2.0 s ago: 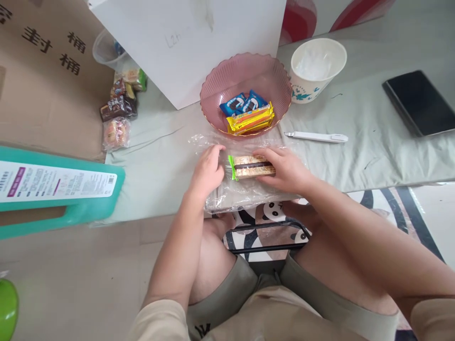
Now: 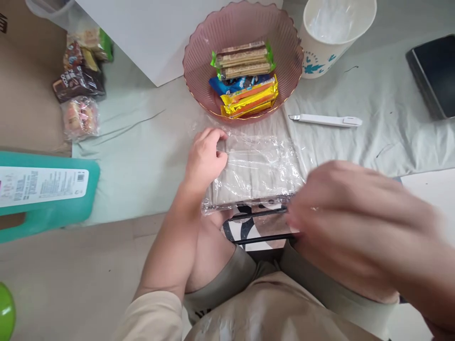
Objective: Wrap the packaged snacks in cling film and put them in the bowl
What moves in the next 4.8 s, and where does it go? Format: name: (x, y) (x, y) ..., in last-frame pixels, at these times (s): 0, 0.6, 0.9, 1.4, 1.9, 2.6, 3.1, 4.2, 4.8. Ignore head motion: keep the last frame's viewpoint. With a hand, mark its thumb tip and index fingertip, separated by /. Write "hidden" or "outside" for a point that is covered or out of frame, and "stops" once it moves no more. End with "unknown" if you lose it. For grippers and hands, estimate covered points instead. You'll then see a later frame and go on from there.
clear cling film sheet: (252, 169) (258, 169) (255, 170) (259, 171) (256, 171) (256, 170) (254, 171) (269, 165) (275, 163)
left hand: (215, 154)/(227, 142) (215, 159)/(232, 142) (216, 163)/(233, 146) (217, 164)/(235, 146) (216, 165)/(235, 143) (217, 175)/(239, 147) (218, 173)/(235, 146) (238, 252)/(251, 199) (227, 210)/(238, 209)
right hand: (298, 225)/(270, 224) (286, 148)/(280, 139) (298, 141)/(293, 132) (305, 142)/(295, 141) (294, 144)/(290, 146) (310, 127)/(312, 124) (323, 152)/(310, 149) (340, 154)/(353, 155) (346, 130)/(350, 137)

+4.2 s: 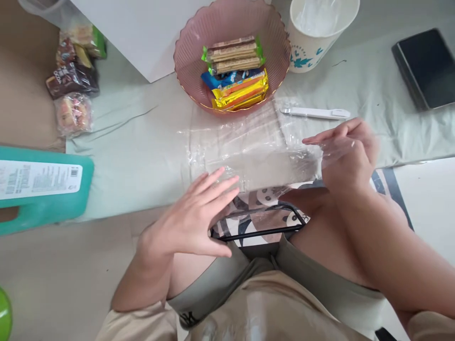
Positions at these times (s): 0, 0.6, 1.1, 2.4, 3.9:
left hand: (231, 242)/(243, 190) (219, 200)/(230, 200) (216, 171)/(222, 178) (201, 139)/(201, 142) (239, 157)/(247, 146)
right hand: (328, 144)/(339, 143) (332, 119)/(337, 127) (321, 133)/(321, 134) (316, 137)/(311, 141) (312, 141)/(306, 136)

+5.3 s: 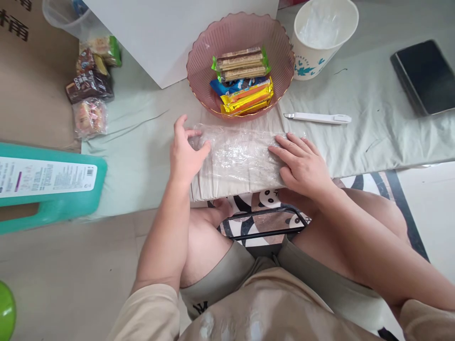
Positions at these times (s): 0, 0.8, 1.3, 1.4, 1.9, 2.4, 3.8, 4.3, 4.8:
clear cling film sheet: (245, 156) (243, 167) (247, 197) (254, 192) (251, 150) (252, 167) (252, 159) (245, 143) (250, 143)
left hand: (207, 144)/(188, 117) (204, 149)/(190, 117) (219, 174)/(225, 131) (194, 140)/(221, 120) (242, 138)/(245, 135) (241, 142)/(238, 143) (218, 136)/(222, 115) (227, 143)/(207, 106) (244, 151)/(248, 144)
right hand: (283, 164)/(268, 149) (291, 167)/(280, 152) (248, 177)/(247, 175) (250, 168)/(254, 168) (271, 140)/(272, 136) (267, 146)/(266, 140) (283, 141)/(280, 145) (275, 141)/(280, 109) (258, 149)/(267, 151)

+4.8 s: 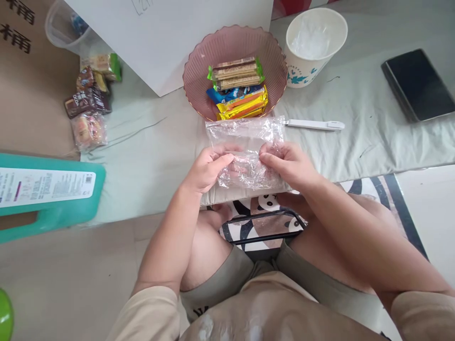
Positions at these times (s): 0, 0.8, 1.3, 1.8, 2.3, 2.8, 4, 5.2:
clear cling film sheet: (245, 152) (244, 159) (243, 179) (249, 157) (248, 156) (249, 157) (251, 156) (251, 151)
left hand: (240, 159)/(244, 152) (224, 156)/(222, 155) (232, 174)/(237, 144) (246, 168)/(251, 169) (240, 173)/(241, 175) (239, 161)/(242, 156) (244, 162)/(240, 157) (239, 157)/(240, 140)
right hand: (253, 157)/(262, 158) (262, 154)/(266, 157) (253, 178)/(250, 159) (254, 161)/(253, 162) (254, 170)/(253, 173) (257, 160)/(254, 146) (261, 159)/(258, 148) (258, 161)/(253, 146)

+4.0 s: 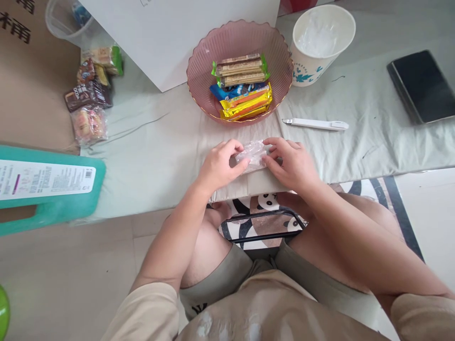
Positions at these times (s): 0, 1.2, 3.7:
clear cling film sheet: (253, 154) (254, 149) (329, 39)
left hand: (246, 160)/(242, 155) (242, 155)/(243, 138) outside
right hand: (264, 157)/(260, 146) (260, 160)/(256, 144) (338, 63)/(324, 90)

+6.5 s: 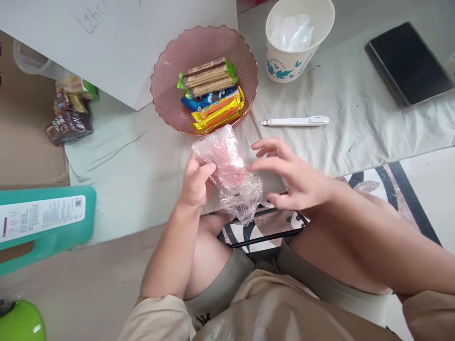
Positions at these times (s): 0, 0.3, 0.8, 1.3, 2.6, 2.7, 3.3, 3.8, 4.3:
film-wrapped pink snack bundle: (223, 163) (220, 161) (221, 160) (213, 160) (217, 159) (214, 160) (175, 157) (199, 168) (202, 173)
white utility knife: (295, 121) (295, 121) (295, 121) (295, 128) (241, 178) (240, 179) (241, 187) (277, 142) (297, 129)
left hand: (216, 162)/(213, 149) (221, 166)/(218, 149) (242, 181)/(215, 149) (221, 169)/(195, 149) (226, 169)/(203, 149) (222, 169)/(200, 149) (172, 163)/(152, 152) (196, 169)/(183, 161) (201, 179)/(184, 154)
right hand: (262, 197)/(247, 173) (241, 186)/(240, 183) (242, 172)/(251, 168) (287, 131)/(287, 127) (230, 183)/(241, 191) (230, 184)/(242, 194) (235, 190)/(242, 199) (273, 145)/(267, 140) (249, 173)/(231, 152)

